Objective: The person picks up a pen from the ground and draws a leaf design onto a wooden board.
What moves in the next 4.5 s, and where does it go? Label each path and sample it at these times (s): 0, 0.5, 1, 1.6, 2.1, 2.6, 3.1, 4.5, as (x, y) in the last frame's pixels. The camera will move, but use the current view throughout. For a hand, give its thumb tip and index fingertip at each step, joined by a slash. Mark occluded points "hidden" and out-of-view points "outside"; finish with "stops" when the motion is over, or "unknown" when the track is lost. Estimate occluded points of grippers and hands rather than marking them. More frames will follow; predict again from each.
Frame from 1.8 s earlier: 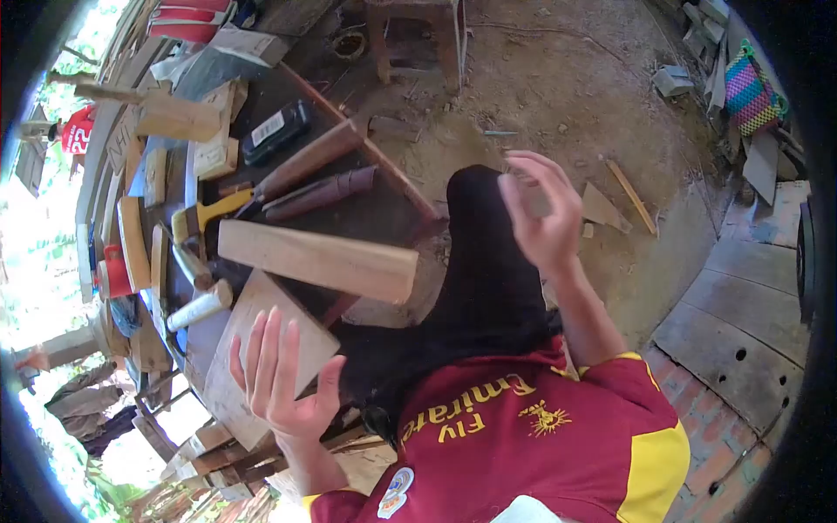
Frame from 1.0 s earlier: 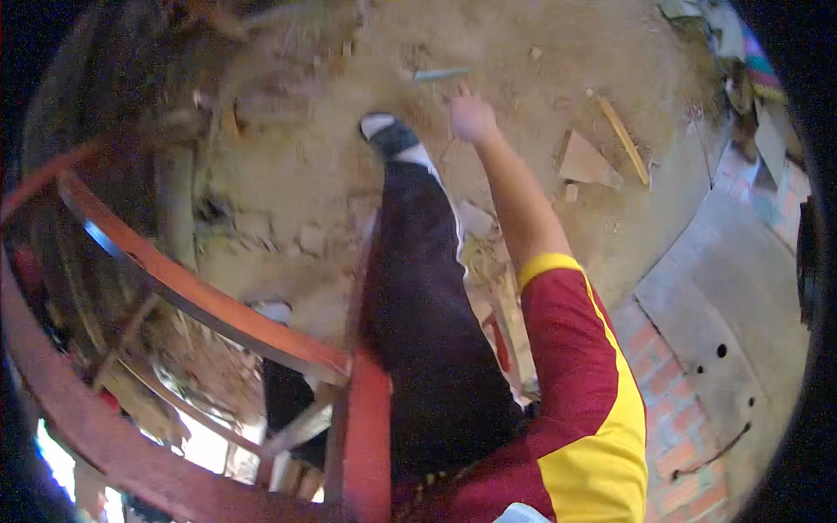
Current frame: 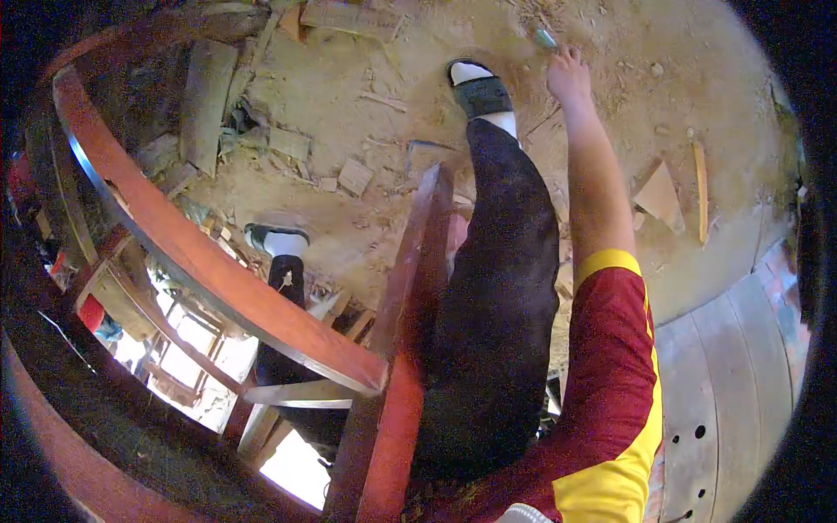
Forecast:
turquoise ballpoint pen: (552, 44) (579, 156) hidden hidden hidden hidden outside (562, 483)
left hand: outside outside outside outside outside (270, 517)/(263, 512) (259, 494)/(272, 485) (281, 515)/(290, 504)
right hand: (555, 64)/(553, 59) (570, 164)/(590, 144) (577, 261)/(590, 262) (583, 275)/(600, 263) (595, 322)/(614, 311) (652, 381)/(644, 347) unknown

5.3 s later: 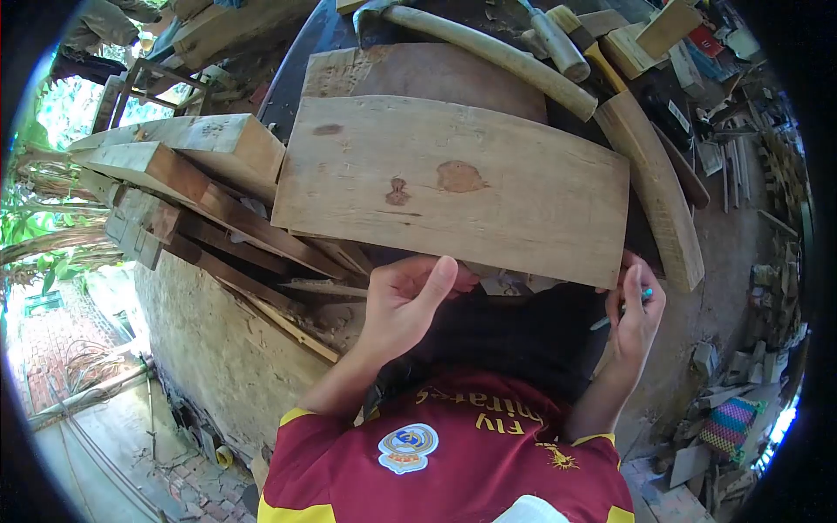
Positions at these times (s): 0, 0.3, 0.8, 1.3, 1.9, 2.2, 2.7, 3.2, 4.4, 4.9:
turquoise ballpoint pen: (624, 310) (627, 328) (627, 350) (650, 335) (541, 162) (477, 143) (483, 143) (462, 105) (470, 112) (472, 106)
wide light wooden board with brown knots: (455, 186) (459, 199) (470, 193) (436, 210) (453, 211) (460, 220) (464, 228) (461, 229) (413, 172) (413, 172)
left hand: (451, 263)/(468, 268) (467, 276)/(476, 282) (457, 300)/(470, 291) (400, 327)/(411, 300) (397, 219)/(398, 214) (413, 192)/(413, 188) (415, 178)/(413, 174) (419, 170)/(414, 165) (403, 67)/(376, 43) (360, 57)/(332, 33)
right hand: (626, 263)/(610, 259) (602, 307)/(602, 317) (609, 328)/(590, 335) (727, 367)/(684, 308) (534, 157)/(532, 141) (449, 149)/(445, 144) (443, 152)/(440, 140) (412, 114)/(412, 109) (417, 114)/(430, 116) (424, 114)/(430, 110)

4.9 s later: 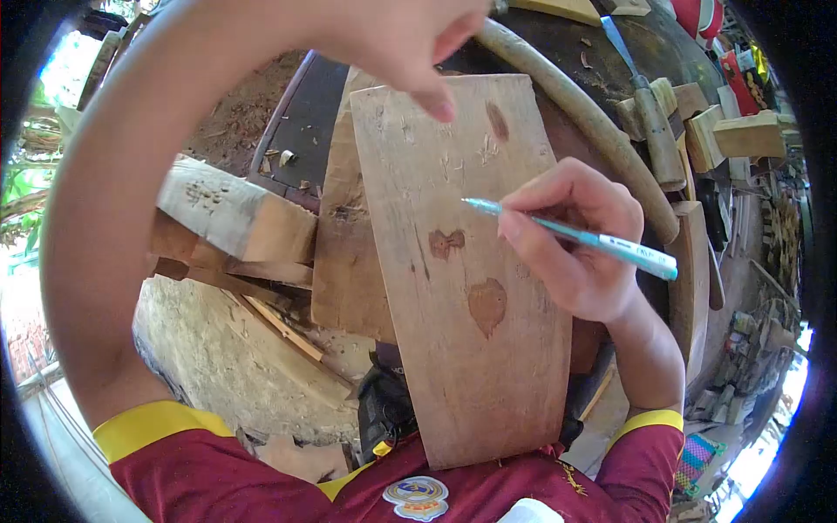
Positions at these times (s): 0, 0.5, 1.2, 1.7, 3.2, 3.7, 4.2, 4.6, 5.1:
turquoise ballpoint pen: (573, 233) (565, 233) (550, 248) (547, 259) (537, 295) (542, 303) (553, 308) (574, 319) (581, 318)
left hand: (447, 118)/(404, 57) (406, 139)/(309, 98) (400, 143)/(307, 106) (390, 140)/(299, 101) (385, 164)/(306, 114) (395, 157)/(312, 112) (387, 157)/(315, 114) (386, 150)/(314, 107) (391, 149)/(313, 107)
right hand: (509, 219)/(518, 214) (511, 221)/(518, 209) (498, 234)/(503, 221) (491, 248)/(496, 236) (491, 298)/(481, 284) (493, 310)/(481, 298) (514, 321)/(499, 312) (522, 334)/(513, 329) (526, 343)/(528, 338)

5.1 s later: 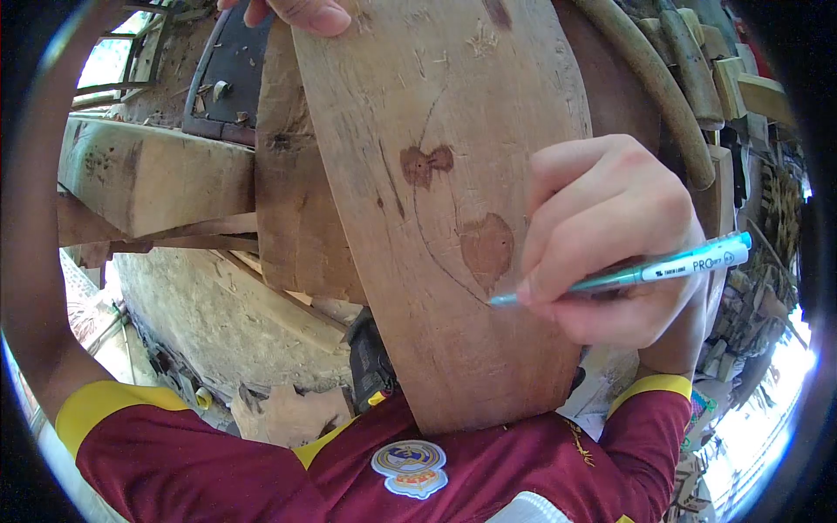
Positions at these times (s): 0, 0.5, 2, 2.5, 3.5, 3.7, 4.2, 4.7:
turquoise ballpoint pen: (623, 277) (631, 110) (639, 104) (678, 202) (606, 360) (606, 359) (600, 363) (598, 366)
wide light wooden board with brown knots: (455, 196) (464, 197) (465, 199) (468, 214) (465, 211) (462, 206) (459, 207) (465, 214)
left hand: (350, 45)/(240, 12) (358, 45)/(242, 15) (352, 37)/(244, 14) (338, 39)/(247, 16) (337, 40)/(248, 13) (321, 40)/(244, 18) (323, 41)/(243, 18) (347, 39)/(245, 11)
right hand: (548, 306)/(552, 300) (536, 70)/(541, 78) (542, 72)/(553, 59) (621, 189)/(624, 168) (558, 342)/(575, 342) stops

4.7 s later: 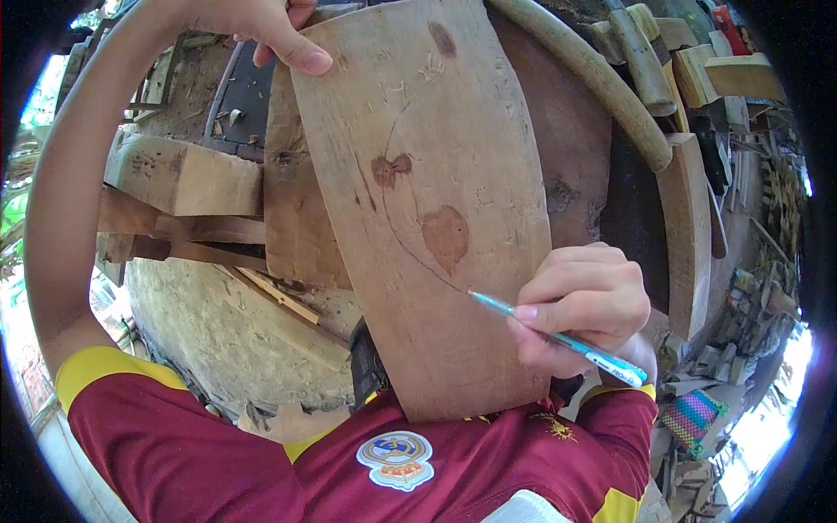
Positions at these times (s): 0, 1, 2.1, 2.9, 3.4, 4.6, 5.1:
turquoise ballpoint pen: (560, 336) (554, 351) (562, 339) (606, 282) (600, 277) (610, 234) (515, 7)
left hand: (330, 77)/(256, 54) (331, 77)/(257, 55) (324, 77)/(253, 54) (321, 75)/(256, 54) (314, 77)/(251, 53) stops
right hand: (516, 321)/(530, 314) (505, 327)/(527, 324) (514, 315)/(535, 314) (561, 264)/(583, 254) (538, 274)/(535, 259) (551, 214)/(550, 210) (427, 31)/(446, 52)

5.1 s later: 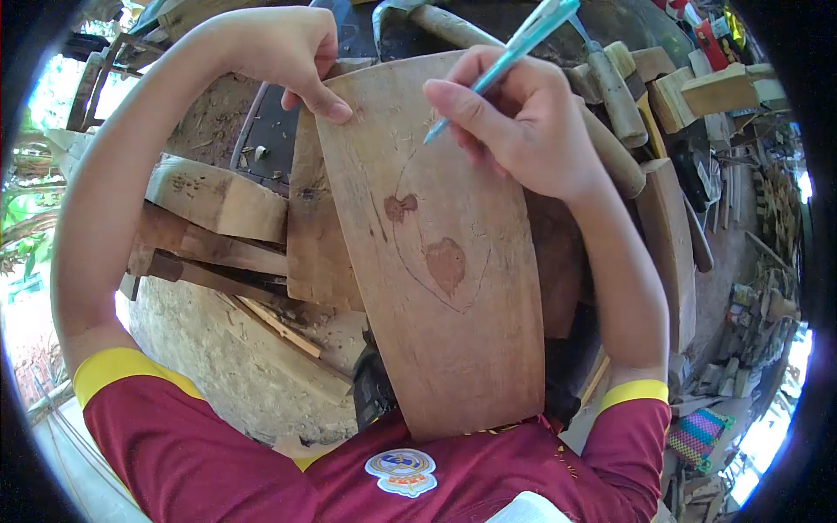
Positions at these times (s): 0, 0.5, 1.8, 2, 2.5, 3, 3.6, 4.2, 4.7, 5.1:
turquoise ballpoint pen: (501, 68) (493, 79) (574, 73) (606, 194) (587, 224) (582, 220) (580, 188) (581, 178) (584, 105) (520, 93)
right hand: (431, 92)/(446, 108) (418, 113)/(443, 124) (490, 90)/(489, 88) (537, 190)/(543, 189) (529, 229)/(530, 223) (528, 217)/(530, 215) (511, 195)/(525, 210) (509, 181)/(519, 190) (506, 114)/(515, 125) (449, 120)/(469, 128)

